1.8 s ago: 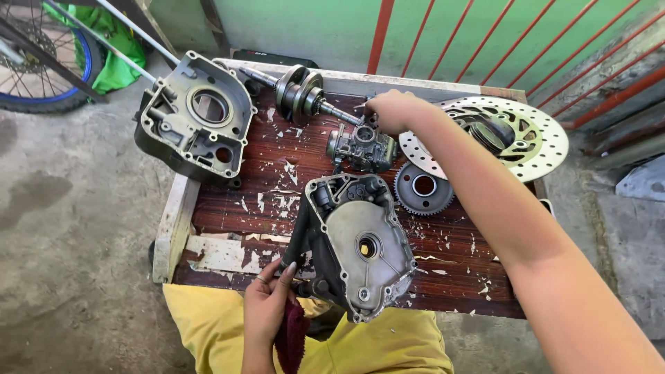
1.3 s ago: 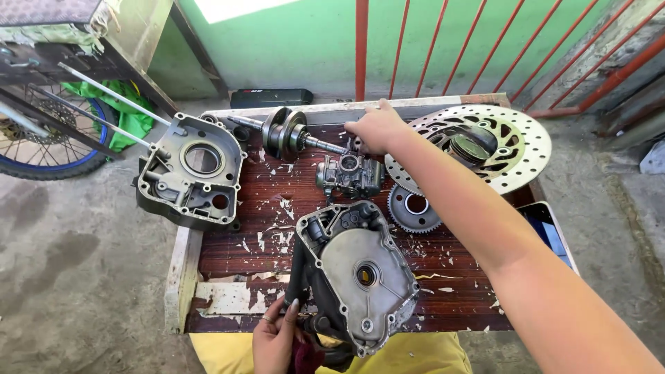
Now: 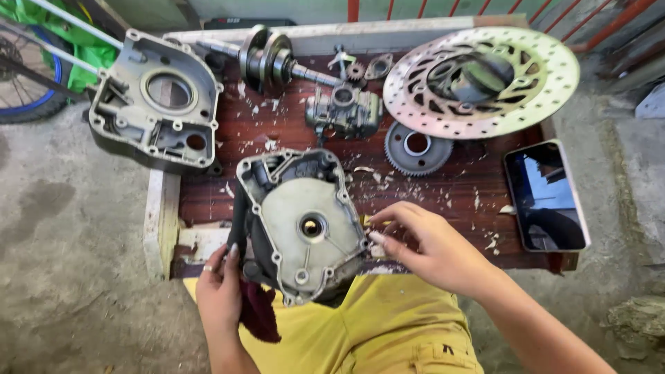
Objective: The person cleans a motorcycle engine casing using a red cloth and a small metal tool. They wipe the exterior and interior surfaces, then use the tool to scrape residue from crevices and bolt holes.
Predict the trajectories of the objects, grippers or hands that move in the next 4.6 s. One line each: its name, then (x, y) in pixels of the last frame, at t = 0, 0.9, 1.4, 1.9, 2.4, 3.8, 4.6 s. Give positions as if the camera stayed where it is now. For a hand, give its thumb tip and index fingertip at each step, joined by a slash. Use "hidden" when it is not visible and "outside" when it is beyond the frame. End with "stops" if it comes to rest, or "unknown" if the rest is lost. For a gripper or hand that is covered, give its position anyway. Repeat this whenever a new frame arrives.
black and silver engine casing cover with hose: (299, 226) (316, 225) (269, 227) (273, 231) (282, 229) (318, 272) (328, 278)
dark red cloth: (258, 312) (279, 315) (199, 302) (213, 328) (269, 313) (257, 323) (277, 323)
small metal scraping tool: hidden hidden hidden hidden hidden (246, 276) (255, 262)
left hand: (233, 255)/(232, 248) (263, 259)/(254, 257) (223, 227)/(221, 233) (236, 252)/(232, 255) (234, 256)/(237, 255) (280, 284)/(265, 264) (283, 280)/(269, 257)
right hand: (381, 243)/(374, 227) (337, 356)/(320, 332) (292, 287)/(280, 275) (269, 264)/(275, 231) (295, 253)/(284, 235) (257, 275)/(242, 270) (257, 263)/(250, 253)

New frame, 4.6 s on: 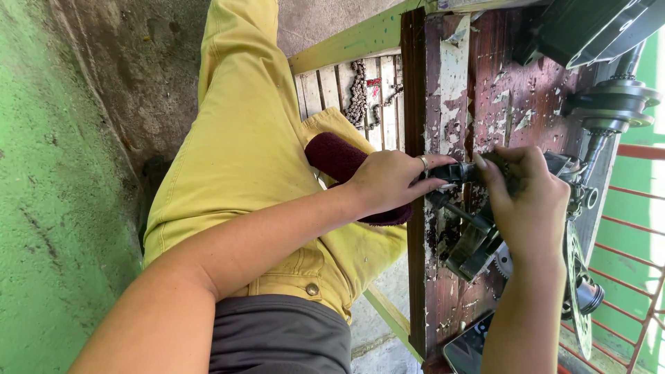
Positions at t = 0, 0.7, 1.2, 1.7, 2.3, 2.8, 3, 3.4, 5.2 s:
black and silver engine casing cover with hose: (478, 237) (480, 235) (482, 232) (483, 231) (490, 230) (489, 231) (488, 229) (490, 232) (465, 188)
left hand: (440, 182)/(451, 159) (439, 180)/(448, 157) (440, 180)/(450, 157) (439, 179)/(448, 158) (441, 177)/(453, 156) (445, 176)/(453, 152) (446, 177)/(453, 154) (447, 178)/(452, 156) (389, 173)/(394, 154)
right hand: (484, 163)/(502, 158) (485, 144)/(493, 151) (475, 149)/(487, 154) (478, 158)/(489, 157) (498, 150)/(505, 144) (483, 164)/(495, 158) (494, 156)/(503, 156) (491, 155)/(500, 155) (488, 182)/(488, 167)

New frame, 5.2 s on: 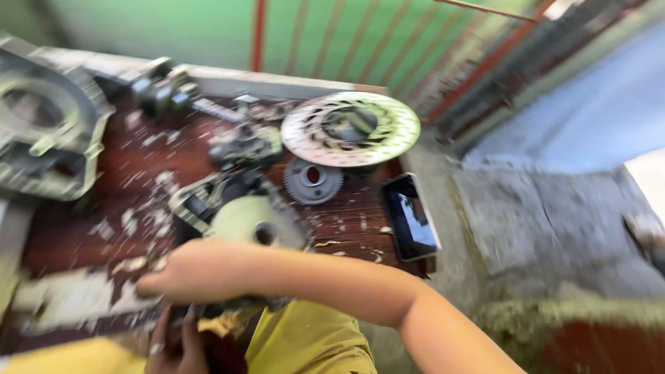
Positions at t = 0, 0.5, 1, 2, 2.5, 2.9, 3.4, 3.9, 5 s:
black and silver engine casing cover with hose: (241, 220) (241, 235) (241, 250) stops
right hand: (172, 293)/(159, 287) (184, 268)/(186, 260) (176, 311)/(180, 302) (175, 304)/(152, 305) (182, 314)/(162, 313) (179, 309)/(157, 317) (187, 315)/(160, 317) (175, 322)/(153, 316) (163, 316)/(151, 304)

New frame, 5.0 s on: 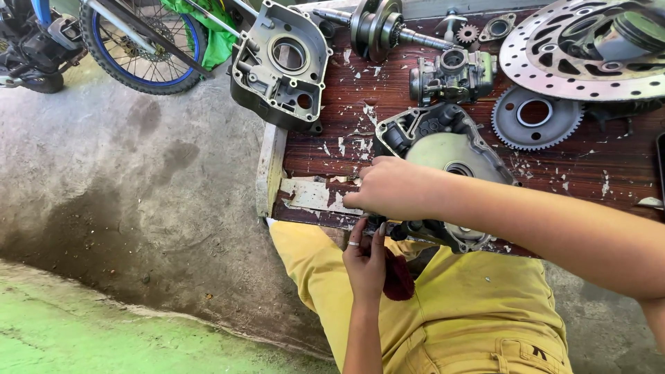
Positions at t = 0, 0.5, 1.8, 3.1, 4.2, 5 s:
black and silver engine casing cover with hose: (445, 158) (442, 157) (440, 154) (442, 154) (440, 203) (441, 195)
right hand: (371, 210)/(362, 198) (392, 213)/(374, 205) (374, 209)/(369, 197) (362, 202)/(365, 195) (360, 186)/(364, 174) (362, 180)/(368, 169)

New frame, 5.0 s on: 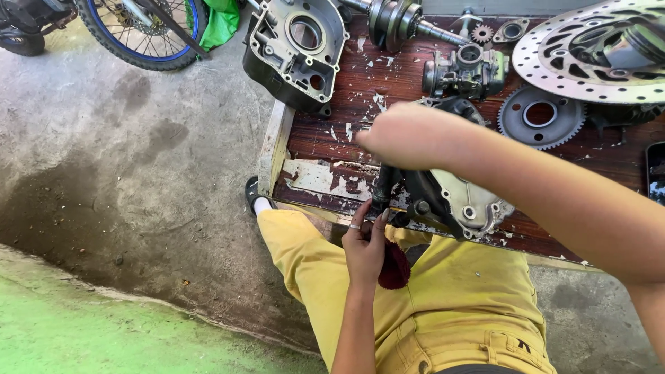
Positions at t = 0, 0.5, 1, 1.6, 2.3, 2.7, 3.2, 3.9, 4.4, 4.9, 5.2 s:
black and silver engine casing cover with hose: (447, 185) (446, 177) (443, 179) (448, 175) (444, 182) (445, 188) (445, 184) (447, 161) (447, 185) (450, 161) (450, 158)
small metal scraping tool: hidden hidden hidden (372, 131) (383, 145) (381, 159) (384, 151) (368, 182) (373, 152) (364, 179) (359, 184)
right hand: (376, 160)/(383, 150) (383, 160)/(390, 145) (384, 147)/(385, 130) (376, 139)/(388, 130) (383, 149)/(398, 140) (378, 157)/(396, 148) (381, 158)/(395, 146) (369, 178)/(382, 170) (374, 163)/(386, 150) (367, 177)/(375, 167) (360, 182)/(365, 174)

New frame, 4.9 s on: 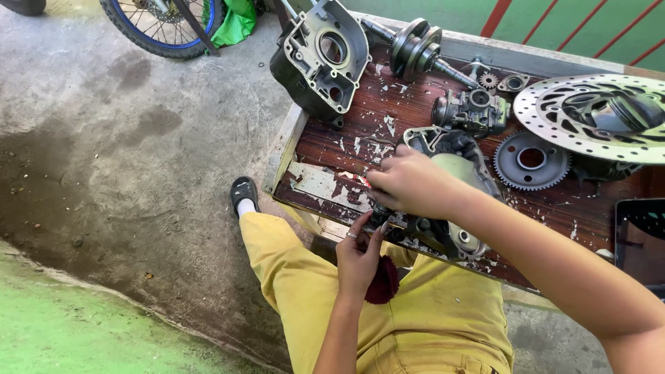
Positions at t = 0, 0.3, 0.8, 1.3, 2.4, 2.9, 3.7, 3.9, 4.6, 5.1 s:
right hand: (373, 190)/(382, 181) (364, 193)/(369, 186) (367, 191)/(372, 181) (364, 195)/(367, 188) (363, 195)/(369, 186) (377, 191)/(380, 176) (383, 197)/(386, 182) (382, 198)/(393, 189) stops

